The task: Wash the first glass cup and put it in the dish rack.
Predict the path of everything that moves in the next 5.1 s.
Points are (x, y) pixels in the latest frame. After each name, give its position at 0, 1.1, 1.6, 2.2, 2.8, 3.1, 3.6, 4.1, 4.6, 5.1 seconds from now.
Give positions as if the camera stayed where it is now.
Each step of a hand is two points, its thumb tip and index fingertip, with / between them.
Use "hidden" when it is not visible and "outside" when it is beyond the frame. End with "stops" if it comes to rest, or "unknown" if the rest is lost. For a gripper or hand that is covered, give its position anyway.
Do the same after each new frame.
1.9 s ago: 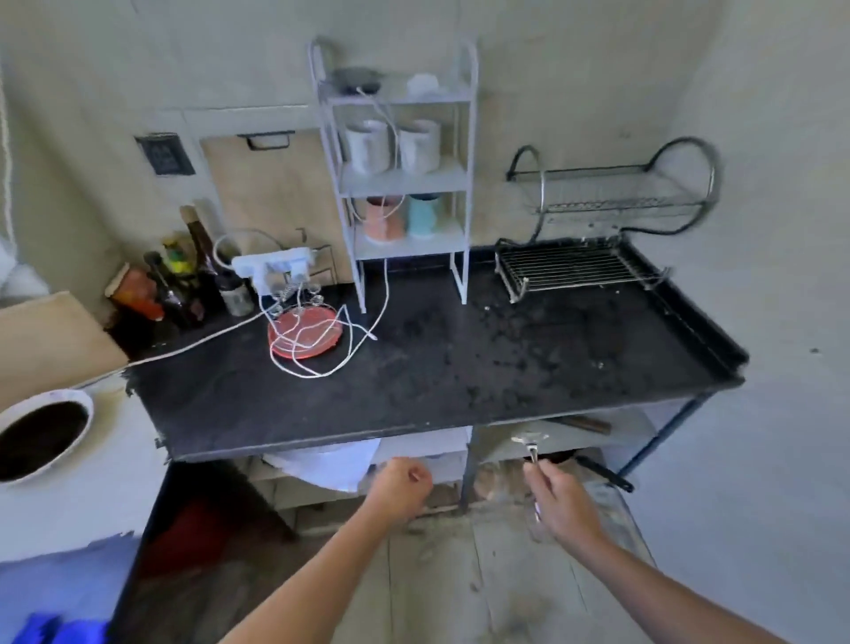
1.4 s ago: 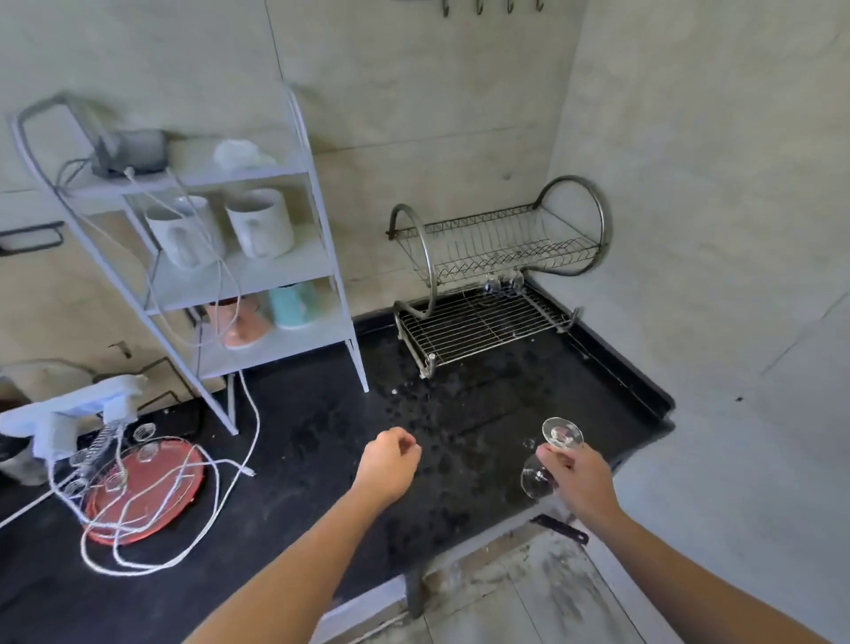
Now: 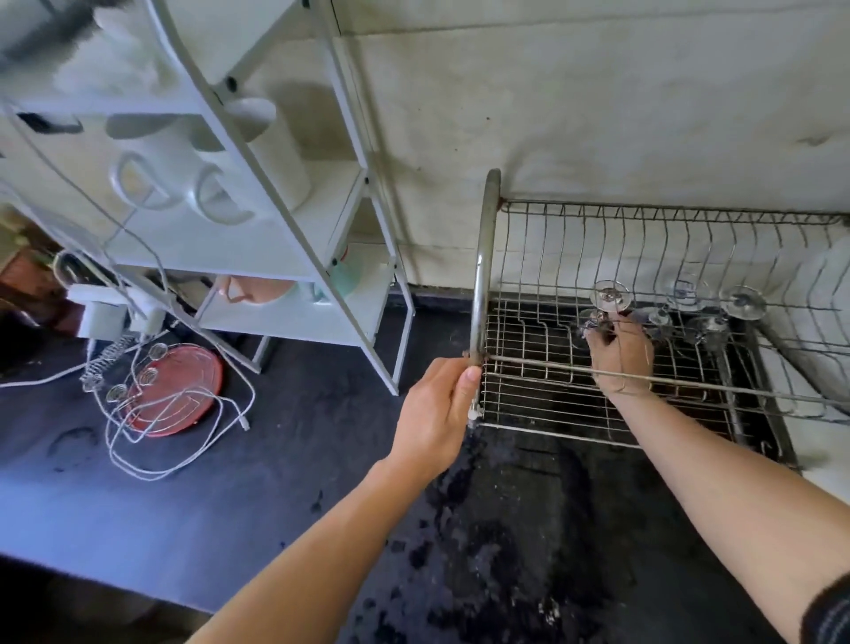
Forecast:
left hand: (472, 366)/(476, 396) outside outside unknown
right hand: (589, 333)/(601, 324) outside outside outside outside outside outside outside outside outside

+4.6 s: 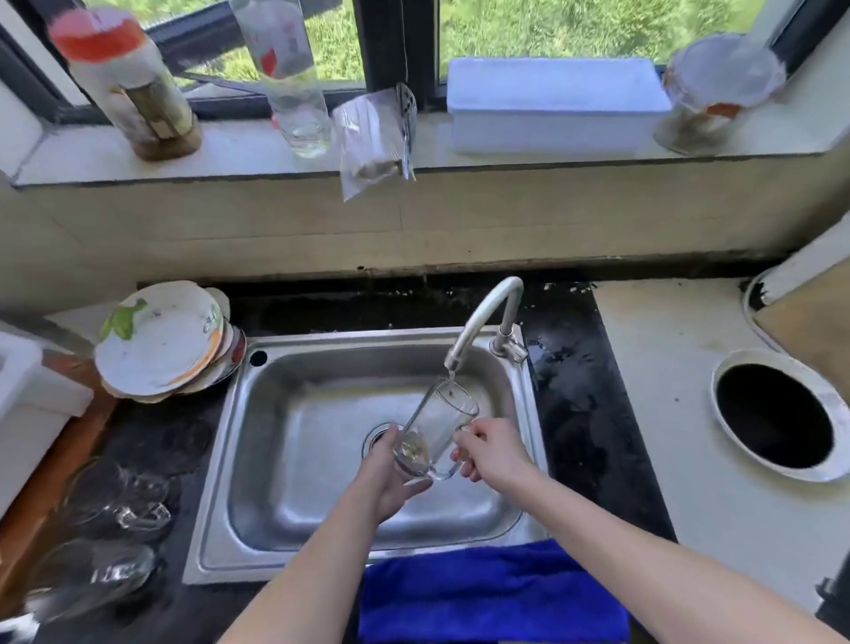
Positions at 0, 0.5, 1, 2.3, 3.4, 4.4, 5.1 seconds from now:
clear glass cup with handle: (436, 428) (439, 418) (431, 419) (433, 407) (436, 407) (445, 406) (435, 366)
left hand: (399, 428)/(423, 441) (418, 398)/(436, 412) (413, 403)/(429, 416) (415, 395)/(437, 418) (410, 380)/(404, 385) (434, 371)/(427, 387) (430, 385)/(430, 377)
right hand: (460, 434)/(457, 450) (476, 399)/(479, 416) (466, 413)/(464, 423) (459, 388)/(476, 390) (467, 389)/(466, 398) (479, 431)/(478, 439) (467, 409)/(463, 402)

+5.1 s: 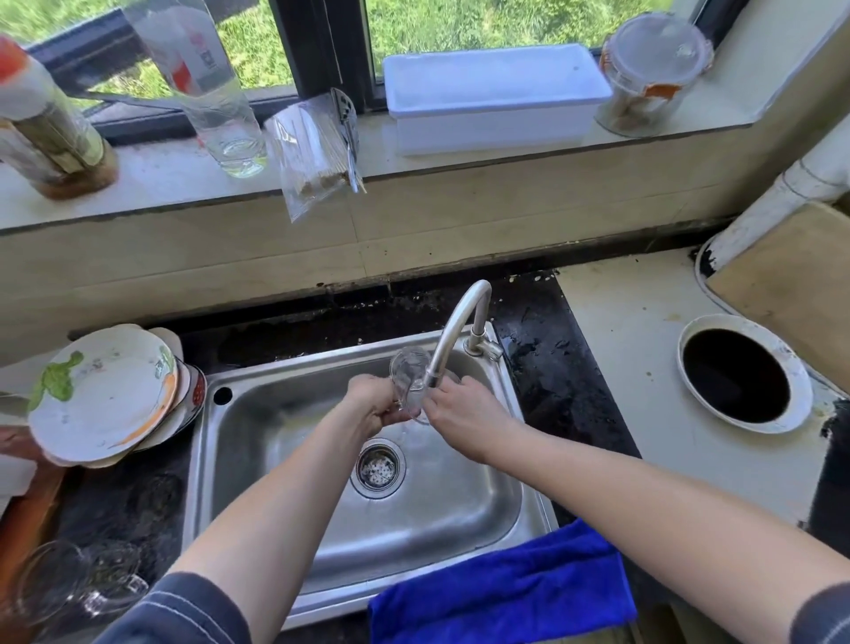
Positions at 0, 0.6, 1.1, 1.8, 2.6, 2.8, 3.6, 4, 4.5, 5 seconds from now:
clear glass cup with handle: (413, 378) (413, 367) (406, 379) (416, 397) (414, 409) (413, 397) (394, 427) (428, 425) (434, 417) (425, 420)
left hand: (411, 401)/(410, 392) (385, 375)/(384, 366) (376, 398)/(381, 380) (388, 380)/(390, 395) (392, 389)/(395, 405) (401, 374)/(408, 393) (392, 402)/(392, 423) (405, 409)/(408, 409) (411, 413)/(405, 426) (407, 413)/(401, 418)
right hand: (452, 420)/(446, 413) (453, 413)/(423, 385) (464, 423)/(430, 399) (416, 424)/(421, 427) (441, 431)/(430, 420) (417, 424)/(407, 418) (426, 457)/(406, 439) (451, 442)/(450, 447) (447, 424)/(434, 414) (431, 431)/(425, 428)

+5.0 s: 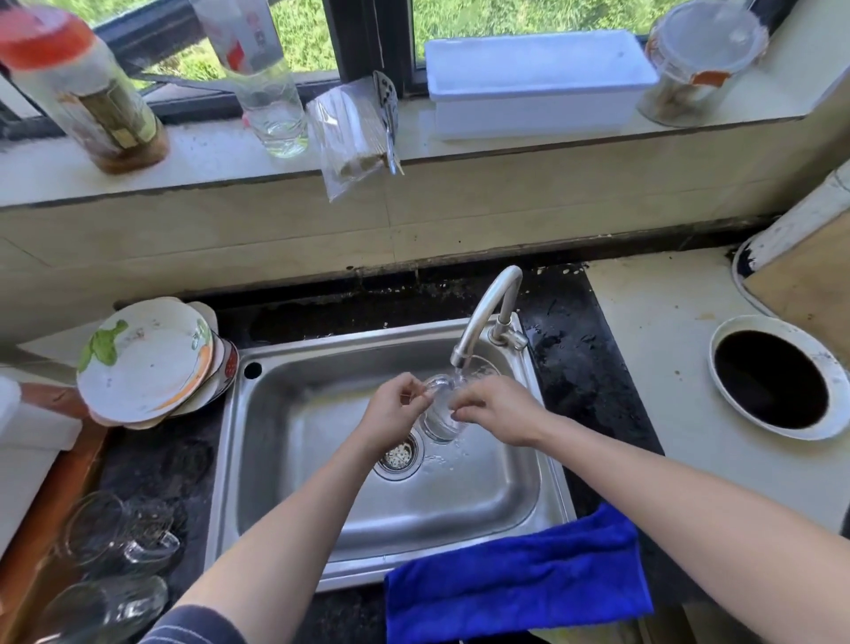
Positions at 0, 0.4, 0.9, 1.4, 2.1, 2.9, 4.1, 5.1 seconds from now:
clear glass cup with handle: (449, 402) (439, 400) (430, 400) (419, 396) (418, 410) (432, 396) (485, 395) (456, 383)
left hand: (431, 395)/(425, 399) (428, 386)/(446, 406) (420, 380)/(441, 396) (400, 380)/(422, 388) (394, 381)/(403, 396) (418, 368)/(429, 387) (454, 370)/(452, 379) (433, 353)/(434, 370)
right hand: (455, 413)/(449, 410) (439, 419)/(428, 402) (434, 401)/(431, 409) (414, 411)/(408, 410) (449, 428)/(437, 421) (462, 380)/(462, 392) (502, 369)/(495, 381) (465, 355)/(479, 345)

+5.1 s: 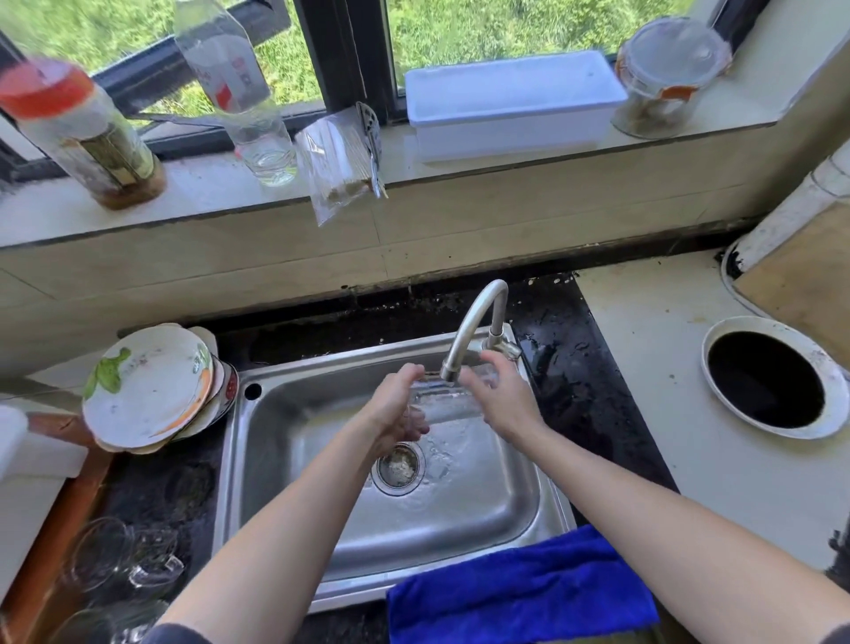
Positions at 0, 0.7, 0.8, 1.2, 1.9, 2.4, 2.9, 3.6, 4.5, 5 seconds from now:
clear glass cup with handle: (449, 396) (435, 415) (437, 413) (435, 413) (427, 412) (420, 401) (416, 401) (427, 386) (430, 451) outside
left hand: (425, 367)/(428, 384) (420, 389)/(410, 402) (426, 382)/(415, 387) (417, 386)/(418, 408) (408, 392)/(412, 414) (405, 413)/(418, 430) (391, 396)/(405, 413) (424, 382)/(395, 376) (369, 452)/(369, 458) (452, 514)/(453, 522)
right hand: (456, 368)/(471, 357) (463, 370)/(462, 383) (461, 372)/(458, 386) (474, 355)/(468, 371) (454, 365)/(440, 368) (445, 371)/(440, 370) (437, 390)/(434, 368) (456, 382)/(453, 396) (450, 452)/(477, 486) (577, 590)/(559, 635)

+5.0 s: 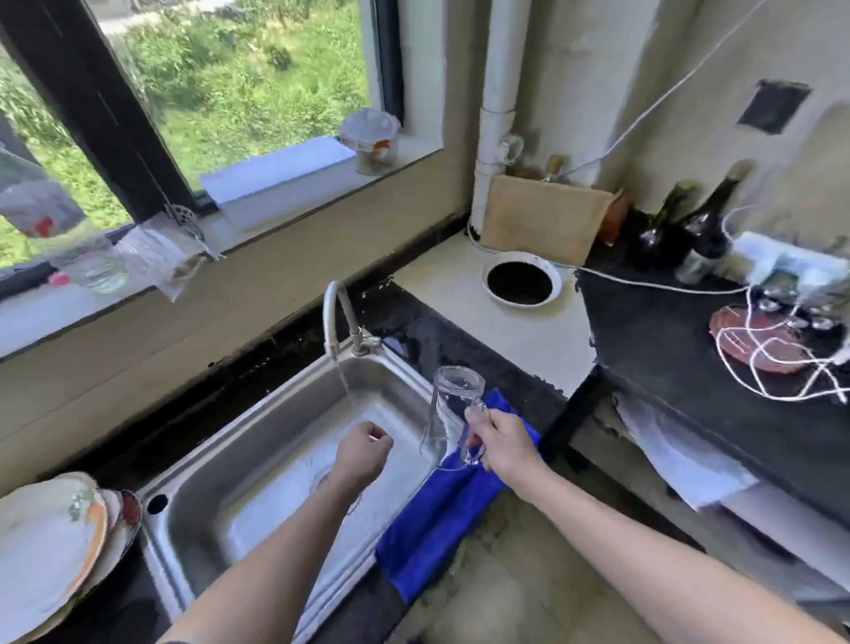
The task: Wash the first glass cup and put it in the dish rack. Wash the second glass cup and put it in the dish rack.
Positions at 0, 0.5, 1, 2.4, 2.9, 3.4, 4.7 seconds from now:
clear glass cup with handle: (454, 416) outside outside outside outside outside hidden
left hand: (385, 442)/(388, 446) (720, 523)/(723, 532) outside outside outside outside (396, 593)/(393, 596)
right hand: (468, 409)/(473, 438) outside outside outside outside outside (428, 496)/(427, 494)

